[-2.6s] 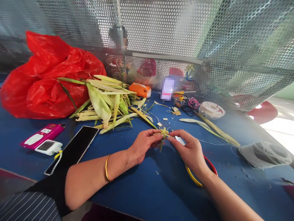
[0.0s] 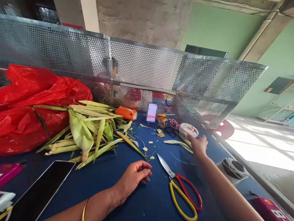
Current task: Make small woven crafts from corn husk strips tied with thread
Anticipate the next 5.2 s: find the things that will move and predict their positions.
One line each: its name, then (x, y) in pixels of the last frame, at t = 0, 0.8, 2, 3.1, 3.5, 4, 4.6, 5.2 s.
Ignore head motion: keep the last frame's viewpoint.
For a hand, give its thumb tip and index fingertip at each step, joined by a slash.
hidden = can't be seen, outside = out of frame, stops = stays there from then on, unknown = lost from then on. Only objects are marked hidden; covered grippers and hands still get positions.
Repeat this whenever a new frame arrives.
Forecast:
white tape roll: (188, 130) (181, 122) (183, 124) stops
long curved pale husk strip: (179, 143) (179, 143) (179, 143) (178, 143) (186, 141) (186, 147) stops
left hand: (152, 169)/(152, 169) (153, 171)/(152, 171) (153, 172)/(152, 172) (153, 172)/(153, 173) (153, 173)/(153, 173) (154, 173)/(153, 173) (153, 174)/(153, 173) (154, 178)/(153, 176)
right hand: (185, 130)/(197, 125) (178, 128)/(188, 121) (164, 127)/(163, 126) (184, 141)/(182, 142) (191, 141)/(190, 139) (197, 138)/(200, 136) (188, 133)/(186, 129) (157, 136)/(157, 138)

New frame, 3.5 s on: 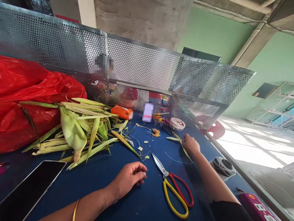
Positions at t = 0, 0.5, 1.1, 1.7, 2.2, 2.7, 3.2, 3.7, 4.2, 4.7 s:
wide pale green corn husk: hidden hidden hidden hidden hidden hidden (150, 142) (145, 153) stops
left hand: (147, 173)/(147, 173) (148, 173)/(147, 173) (147, 174)/(147, 173) (148, 178)/(148, 176) (120, 142)/(128, 159) (94, 141)/(108, 153) (135, 152)/(136, 149) (152, 170)/(143, 168) (147, 163)/(143, 167) (145, 160)/(140, 163)
right hand: (185, 141)/(184, 140) (190, 138)/(193, 136) (182, 134)/(181, 130) (152, 137)/(152, 138) (121, 138)/(118, 138) (103, 135)/(98, 134) (154, 136)/(152, 135) (144, 158)/(146, 164) (146, 157)/(147, 162) (148, 158)/(146, 162)

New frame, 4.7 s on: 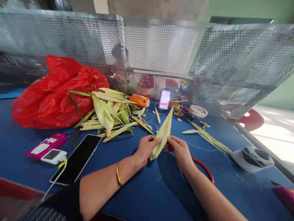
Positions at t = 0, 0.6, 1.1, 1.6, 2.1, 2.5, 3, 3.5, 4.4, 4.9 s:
wide pale green corn husk: (164, 133) (166, 134) (170, 130) (165, 130) (185, 131) (164, 138) (167, 135) (164, 133) (164, 137) (167, 138)
left hand: (163, 139)/(158, 142) (164, 142)/(159, 144) (162, 140)/(158, 138) (164, 134)/(159, 138) (126, 114)/(128, 115) (177, 153)/(169, 142) (166, 138)/(166, 144) (161, 139)/(159, 138) (166, 141)/(163, 142) (168, 143)/(164, 144)
right hand: (166, 138)/(164, 142) (169, 137)/(168, 140) (170, 137)/(168, 138) (165, 141)/(164, 142) (185, 130)/(185, 131) (168, 136)/(168, 138) (171, 135)/(169, 139) (166, 137)/(162, 138) (169, 135)/(166, 140) (171, 135)/(169, 137)

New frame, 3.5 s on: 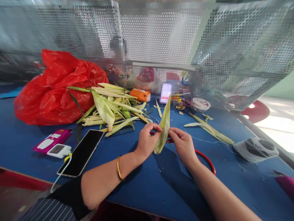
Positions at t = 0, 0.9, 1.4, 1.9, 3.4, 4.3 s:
wide pale green corn husk: (164, 126) (165, 129) (168, 131) (166, 131) (186, 121) (148, 126)
left hand: (162, 132)/(160, 131) (167, 134)/(164, 135) (169, 136)/(165, 137) unknown
right hand: (167, 130)/(163, 131) (170, 128)/(167, 133) (172, 128)/(170, 130) (168, 131)/(167, 130) (191, 124)/(193, 125) (185, 151)/(187, 149)

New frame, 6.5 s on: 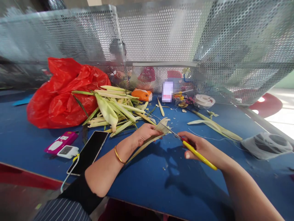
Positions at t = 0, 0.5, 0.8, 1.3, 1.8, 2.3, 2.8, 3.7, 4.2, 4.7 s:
scissors with red and yellow handles: (187, 144) (187, 143) (188, 140) (191, 140) (191, 143) stops
wide pale green corn husk: (150, 139) (151, 140) (152, 141) (161, 146) (167, 157) (165, 163) (164, 163) (160, 154) (159, 153) (163, 145)
left hand: (164, 134)/(163, 136) (168, 134)/(165, 136) (167, 134)/(165, 136) (162, 128)/(161, 126) (168, 131)/(166, 135) (169, 131)/(167, 138) (170, 132)/(166, 138) (166, 128)/(163, 134) (163, 126)/(158, 134) (167, 128)/(164, 135)
right hand: (180, 154)/(175, 138) (178, 146)/(176, 137) (180, 141)/(179, 133) (193, 134)/(193, 133) (166, 129)/(168, 132) (167, 133)/(168, 136) (167, 134)/(169, 137) (167, 136)/(169, 135) (170, 141)/(168, 139) (167, 134)/(168, 139)

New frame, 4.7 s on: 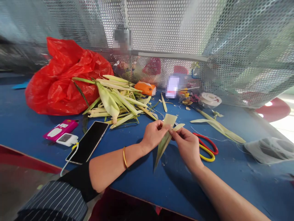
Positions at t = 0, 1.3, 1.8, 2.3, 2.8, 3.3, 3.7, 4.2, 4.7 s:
wide pale green corn husk: (164, 141) (159, 128) (169, 148) (171, 156) (170, 156) (169, 155) (168, 152) (163, 153) (165, 151)
thin yellowish corn husk strip: hidden (195, 150) (180, 157) stops
left hand: (170, 124)/(166, 130) (160, 117)/(157, 124) (180, 133)/(175, 138) (174, 128)/(173, 134) (173, 128)/(172, 134) (172, 126)/(170, 131) (173, 124)/(170, 128) (168, 122)/(164, 131) (166, 120)/(163, 128)
right hand: (169, 130)/(170, 135) (196, 135)/(193, 138) (181, 124)/(181, 124) (174, 130)/(174, 131) (174, 131)/(175, 133) (174, 132)/(174, 133) (171, 131)/(174, 135) (168, 135)/(170, 133) (171, 141)/(169, 142)

